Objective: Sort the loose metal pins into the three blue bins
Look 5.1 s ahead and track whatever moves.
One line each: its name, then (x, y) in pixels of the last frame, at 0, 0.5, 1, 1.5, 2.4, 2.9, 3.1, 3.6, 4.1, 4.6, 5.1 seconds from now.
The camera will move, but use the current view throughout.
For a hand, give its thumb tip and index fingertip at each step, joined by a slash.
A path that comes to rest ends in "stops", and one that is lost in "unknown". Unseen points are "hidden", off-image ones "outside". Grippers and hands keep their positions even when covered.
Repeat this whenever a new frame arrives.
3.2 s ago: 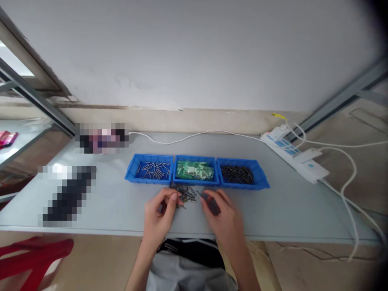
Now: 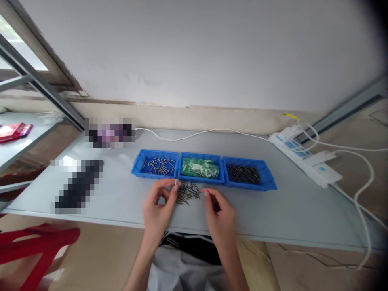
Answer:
dark metal pin: hidden hidden (195, 193) (198, 193) (195, 193) (195, 198) (212, 186) hidden hidden hidden hidden
left hand: (174, 186)/(172, 181) (161, 179)/(163, 173) (177, 187)/(182, 184) (187, 190)/(188, 181) (191, 193)/(195, 194) (192, 198)/(196, 200) (187, 191)/(190, 189) (178, 188)/(181, 189) (181, 188)/(185, 188) (193, 194)/(195, 196) (187, 191)/(187, 190)
right hand: (206, 193)/(202, 194) (199, 193)/(198, 190) (197, 192)/(196, 194) (203, 191)/(201, 195) (201, 191)/(196, 191) (194, 200)/(192, 199) (216, 187)/(213, 185) (203, 188)/(197, 186) (194, 189)/(192, 192) (197, 195)/(193, 194) (197, 195)/(190, 192)

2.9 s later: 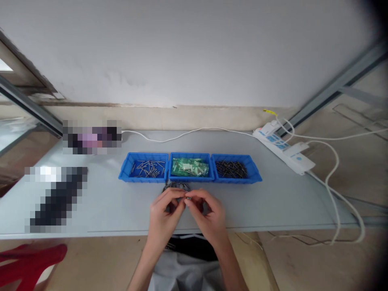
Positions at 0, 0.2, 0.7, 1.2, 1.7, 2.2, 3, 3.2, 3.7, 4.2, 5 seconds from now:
dark metal pin: (187, 198) (203, 184) hidden hidden hidden hidden hidden hidden hidden hidden hidden
silver metal pin: hidden hidden hidden (181, 188) (184, 193) (179, 190) (165, 180) (143, 166) hidden hidden hidden
left hand: (184, 198)/(188, 199) (178, 192)/(181, 189) (169, 189)/(172, 190) (172, 189)/(176, 188) (184, 194)/(186, 195) (179, 192)/(179, 190) (164, 185)/(159, 175) (146, 169)/(138, 161) (152, 180)/(156, 176) (158, 182)/(161, 178) (186, 191)/(189, 188)
right hand: (186, 200)/(184, 199) (206, 185)/(203, 183) (194, 187)/(188, 185) (185, 189)/(184, 192) (188, 195)/(184, 194) (188, 194)/(182, 193) (189, 191)/(183, 192) (190, 191)/(183, 191) (180, 198)/(177, 194) (184, 194)/(182, 198) (188, 193)/(186, 196)

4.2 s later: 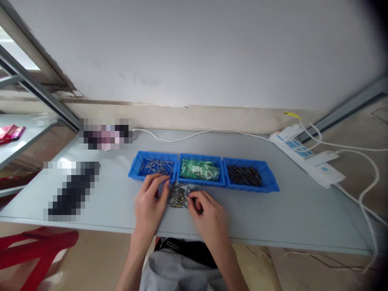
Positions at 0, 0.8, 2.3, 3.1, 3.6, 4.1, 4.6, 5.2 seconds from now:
dark metal pin: (188, 198) (192, 195) (193, 200) (229, 181) hidden hidden hidden hidden
dark metal pin: hidden hidden hidden hidden (201, 202) (194, 197) stops
left hand: (166, 182)/(169, 179) (195, 195)/(198, 192) (189, 198)/(196, 194) (178, 191)/(182, 193) (182, 192)/(186, 193) (190, 198)/(196, 197) stops
right hand: (191, 197)/(189, 202) (196, 197)/(194, 200) (192, 202)/(189, 198) (233, 185)/(231, 182) (206, 203)/(204, 208) (198, 198)/(197, 201) (196, 203)/(192, 198) (196, 200)/(194, 197)

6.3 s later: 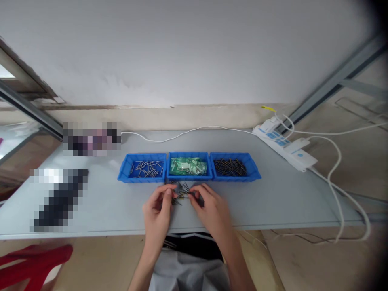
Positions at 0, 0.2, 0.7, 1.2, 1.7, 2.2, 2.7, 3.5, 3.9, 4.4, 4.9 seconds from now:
silver metal pin: hidden (190, 191) (185, 190) (182, 191) (182, 192) (177, 186) (142, 166) hidden hidden hidden hidden
left hand: (170, 189)/(174, 189) (172, 189)/(177, 189) (181, 193)/(184, 184) (179, 192)/(181, 191) (179, 192)/(181, 192) (178, 191)/(177, 184) (142, 168)/(142, 164) (168, 189)/(173, 186) stops
right hand: (193, 192)/(191, 195) (193, 191)/(192, 196) (193, 194)/(191, 197) (190, 192)/(184, 194) (189, 195)/(183, 198) (194, 190)/(190, 190) (191, 187)/(190, 188) (189, 187)/(190, 193) (186, 188)/(188, 193) (189, 186)/(188, 191) (187, 185)/(187, 191)

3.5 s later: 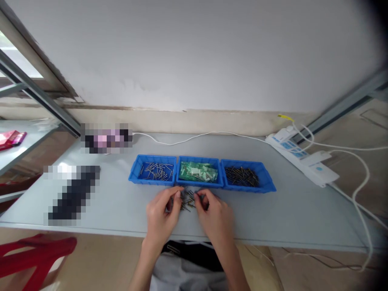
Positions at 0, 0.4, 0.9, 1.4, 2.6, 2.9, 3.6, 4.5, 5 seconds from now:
silver metal pin: hidden hidden hidden (192, 193) (186, 197) (186, 198) (187, 198) (154, 171) hidden
left hand: (177, 194)/(182, 191) (177, 193)/(182, 191) (178, 193)/(183, 191) (179, 193)/(183, 192) (182, 197)/(187, 196) (183, 198)/(187, 197) (183, 199)/(186, 198) (153, 176)/(153, 173) (171, 193)/(175, 193)
right hand: (197, 193)/(197, 199) (195, 194)/(196, 199) (197, 192)/(196, 197) (195, 190)/(195, 196) (189, 198)/(184, 199) (199, 198)/(193, 194) (191, 200)/(188, 196) (195, 196)/(190, 196) (195, 203)/(194, 198)

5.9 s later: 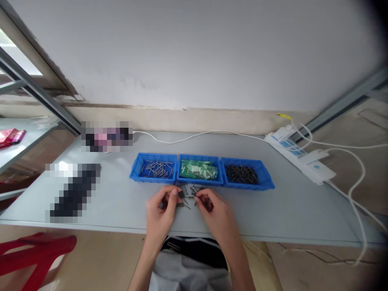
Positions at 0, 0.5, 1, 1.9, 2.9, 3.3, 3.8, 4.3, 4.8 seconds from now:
dark brass-tinted metal pin: (195, 197) (192, 197) (191, 201) (192, 201) (194, 196) (191, 199) (191, 199) (206, 187) hidden
left hand: (178, 188)/(180, 193) (185, 196)/(189, 196) (192, 202)/(191, 203) (189, 200)/(192, 202) (188, 198)/(192, 199) (188, 198)/(189, 202) (185, 199)/(188, 201) (185, 196)/(187, 196) (180, 191)/(183, 197)
right hand: (199, 197)/(197, 198) (196, 199)/(195, 201) (194, 202)/(192, 202) (195, 202)/(192, 202) (199, 197)/(198, 199) (195, 199)/(191, 201) (196, 200)/(192, 199) (212, 191)/(210, 189) (205, 200)/(200, 196)

